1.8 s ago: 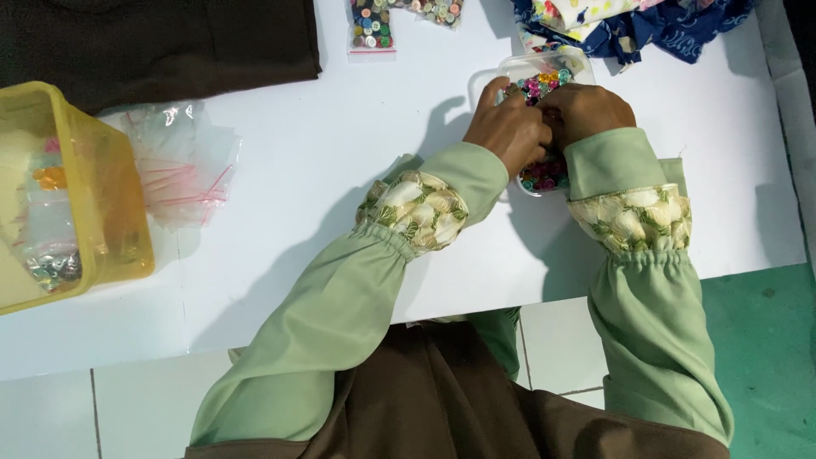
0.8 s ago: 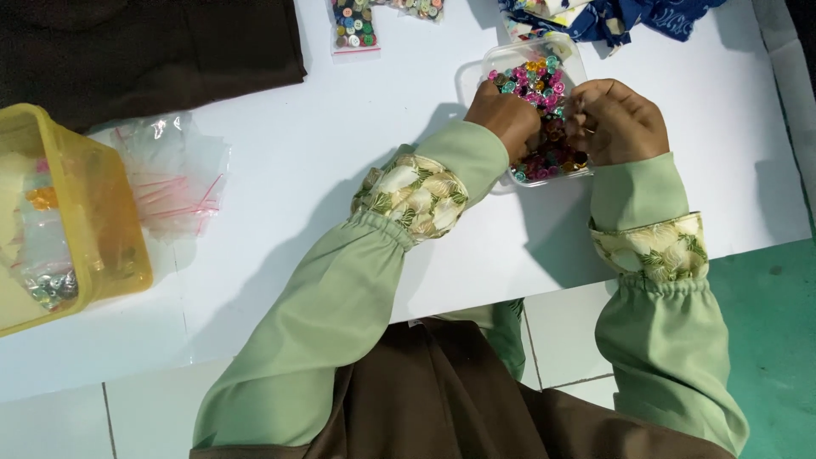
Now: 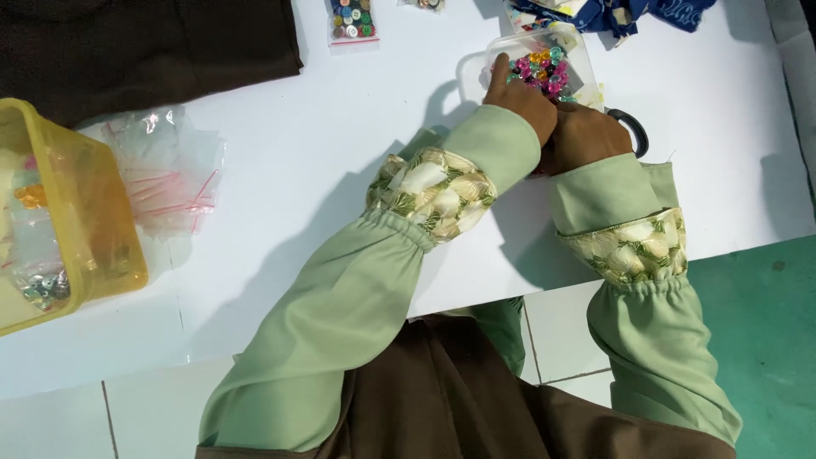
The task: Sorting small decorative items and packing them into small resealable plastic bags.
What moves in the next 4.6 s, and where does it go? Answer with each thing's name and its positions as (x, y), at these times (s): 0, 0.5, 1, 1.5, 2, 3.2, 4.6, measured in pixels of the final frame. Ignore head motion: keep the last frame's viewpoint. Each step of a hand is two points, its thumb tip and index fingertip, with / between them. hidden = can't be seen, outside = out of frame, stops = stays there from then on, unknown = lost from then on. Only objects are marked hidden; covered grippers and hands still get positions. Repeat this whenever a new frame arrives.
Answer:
clear plastic tub of colorful buttons: (542, 84) (543, 104) stops
left hand: (528, 121)/(525, 144) (527, 134)/(520, 154) (544, 136)/(543, 140) (535, 141)/(534, 145) (543, 120)/(543, 122) (340, 221)/(342, 218) (483, 169)/(497, 143)
right hand: (536, 158)/(543, 118) (565, 130)/(557, 121) (580, 136)/(586, 122) (593, 113)/(587, 100) (554, 118)/(560, 106) (362, 236)/(361, 234) (559, 133)/(551, 117)

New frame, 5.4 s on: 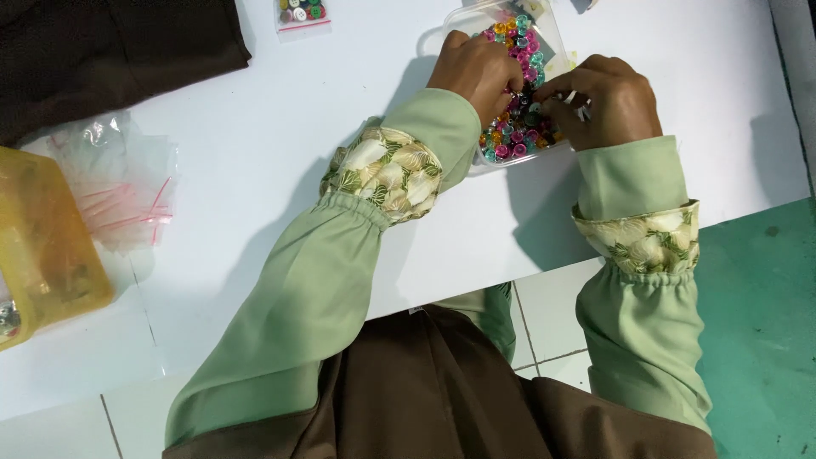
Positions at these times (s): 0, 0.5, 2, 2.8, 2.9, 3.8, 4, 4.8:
clear plastic tub of colorful buttons: (515, 84) (516, 78) (483, 168) (489, 156) stops
clear plastic lid: (436, 48) (438, 48) (439, 171) (428, 173) stops
dark round button: hidden hidden hidden hidden hidden (312, 247) (312, 247) (333, 240)
left hand: (505, 95)/(516, 90) (506, 107)/(510, 101) (463, 165)/(469, 159) (478, 148)/(489, 141) (465, 155)/(471, 142) (268, 250)/(272, 234) (282, 260)/(274, 233) (307, 238)/(296, 242)
right hand: (551, 103)/(538, 92) (529, 110)/(528, 100) (509, 183)/(512, 176) (504, 141)/(504, 136) (503, 141)/(497, 140) (328, 234)/(313, 232) (337, 232)/(321, 227) (325, 233)/(315, 235)

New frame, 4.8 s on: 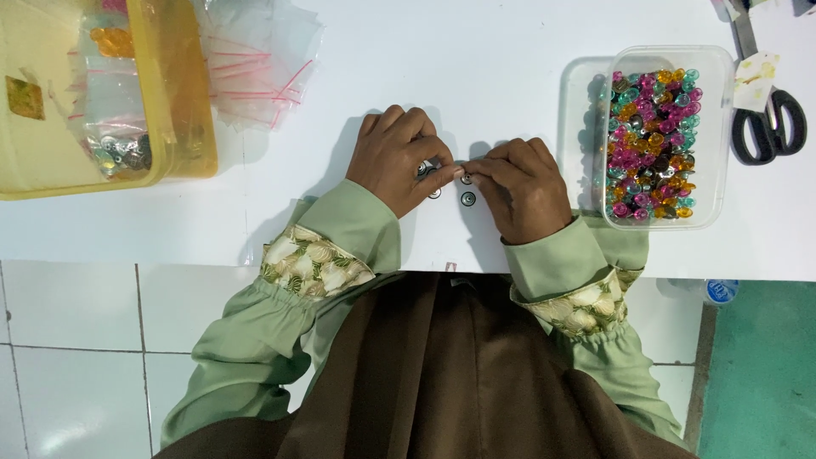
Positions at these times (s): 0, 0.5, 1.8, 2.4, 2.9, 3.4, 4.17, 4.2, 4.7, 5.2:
small clear zip bag: hidden hidden hidden hidden hidden hidden hidden hidden (231, 26) (246, 106)
dark round button: (481, 180) (483, 181) hidden hidden (475, 197) stops
left hand: (458, 166)/(442, 168) (454, 150)/(448, 153) (436, 197)/(438, 185) (435, 198)/(431, 192) (425, 203)/(425, 184) (327, 139)/(310, 101) (292, 101)/(183, 31) (292, 101)/(181, 32) (286, 104)/(167, 27) (290, 161)/(248, 83)
right hand: (478, 167)/(470, 166) (485, 174)/(476, 166) (465, 191)/(462, 186) (464, 195)/(459, 195) (495, 191)/(481, 180) (436, 179)/(426, 160) (242, 43)/(245, 48) (244, 39)/(242, 48) (242, 14)/(239, 10) (278, 95)/(257, 82)

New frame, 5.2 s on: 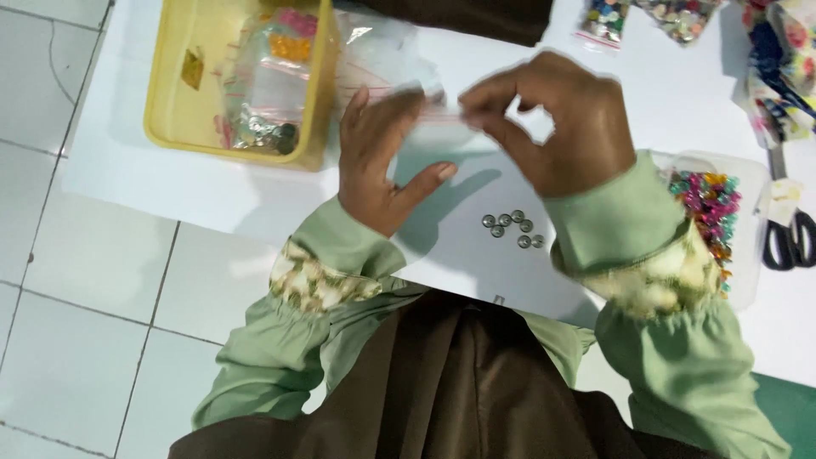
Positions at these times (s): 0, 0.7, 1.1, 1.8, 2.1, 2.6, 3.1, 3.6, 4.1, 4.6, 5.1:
small clear zip bag: (444, 115) (522, 280) (533, 289) (529, 268) (532, 262) (536, 250) (518, 250) (503, 205) (519, 142) (515, 153) (514, 153)
left hand: (449, 163)/(435, 100) (519, 284)/(504, 276) (530, 283)/(517, 275) (528, 260)/(515, 261) (532, 250)/(520, 259) (530, 243)/(522, 252) (529, 283)/(549, 211) (503, 222)/(515, 185) (528, 164)/(531, 121) (528, 176)/(528, 131) (528, 174)/(528, 134)
right hand: (468, 113)/(465, 100) (536, 282)/(534, 277) (542, 291)/(544, 297) (548, 265)/(539, 267) (540, 264)/(536, 266) (535, 266)/(537, 267) (534, 277)/(531, 271) (544, 255)/(555, 236) (510, 221)/(494, 185) (523, 224)/(546, 174) (532, 228)/(559, 179)

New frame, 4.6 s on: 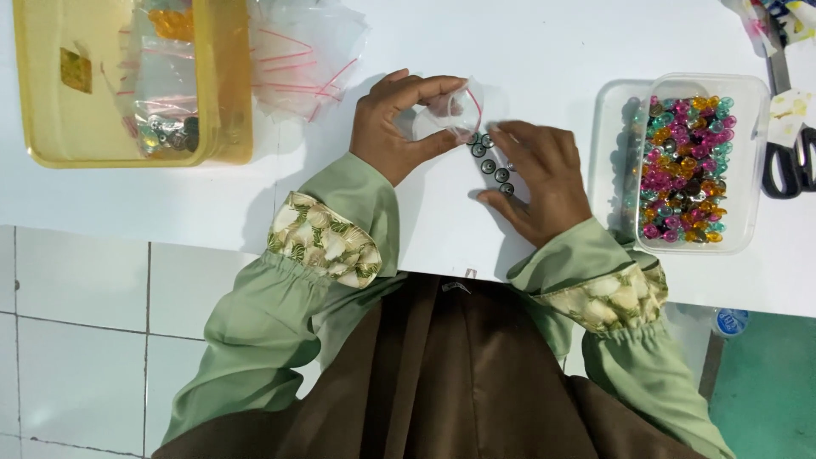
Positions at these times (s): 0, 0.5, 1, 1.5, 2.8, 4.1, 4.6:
small clear zip bag: (450, 112) (449, 113) (447, 116) (449, 121) (448, 130) (449, 124) (447, 124)
dark round button: (489, 192) (489, 192) (513, 167) (512, 167) hidden hidden hidden
left hand: (470, 137)/(460, 83) (469, 135)/(461, 86) (464, 139)/(458, 89) (463, 141)/(459, 94) (472, 152)/(467, 107) (461, 145)/(459, 97) (466, 144)/(459, 96)
right hand: (474, 192)/(492, 131) (486, 195)/(507, 135) (518, 167)/(514, 158) (517, 162)/(516, 159) (499, 127)/(489, 118) (492, 137)/(480, 133) (507, 127)/(487, 127)

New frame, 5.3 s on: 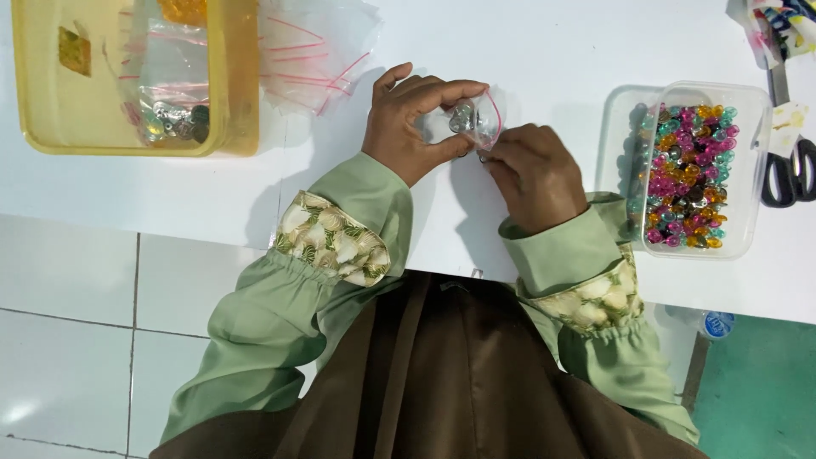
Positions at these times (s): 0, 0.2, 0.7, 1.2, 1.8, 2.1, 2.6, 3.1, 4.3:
dark round button: (485, 157) (491, 150) (514, 124) hidden hidden hidden hidden hidden hidden
right hand: (491, 159)/(485, 146) (484, 157)/(478, 152) (523, 120)/(523, 122) (509, 172)/(502, 156) (512, 166)/(499, 163) (532, 145)/(527, 140) (509, 114)/(504, 112) (572, 107)/(560, 108) (479, 149)/(447, 149)

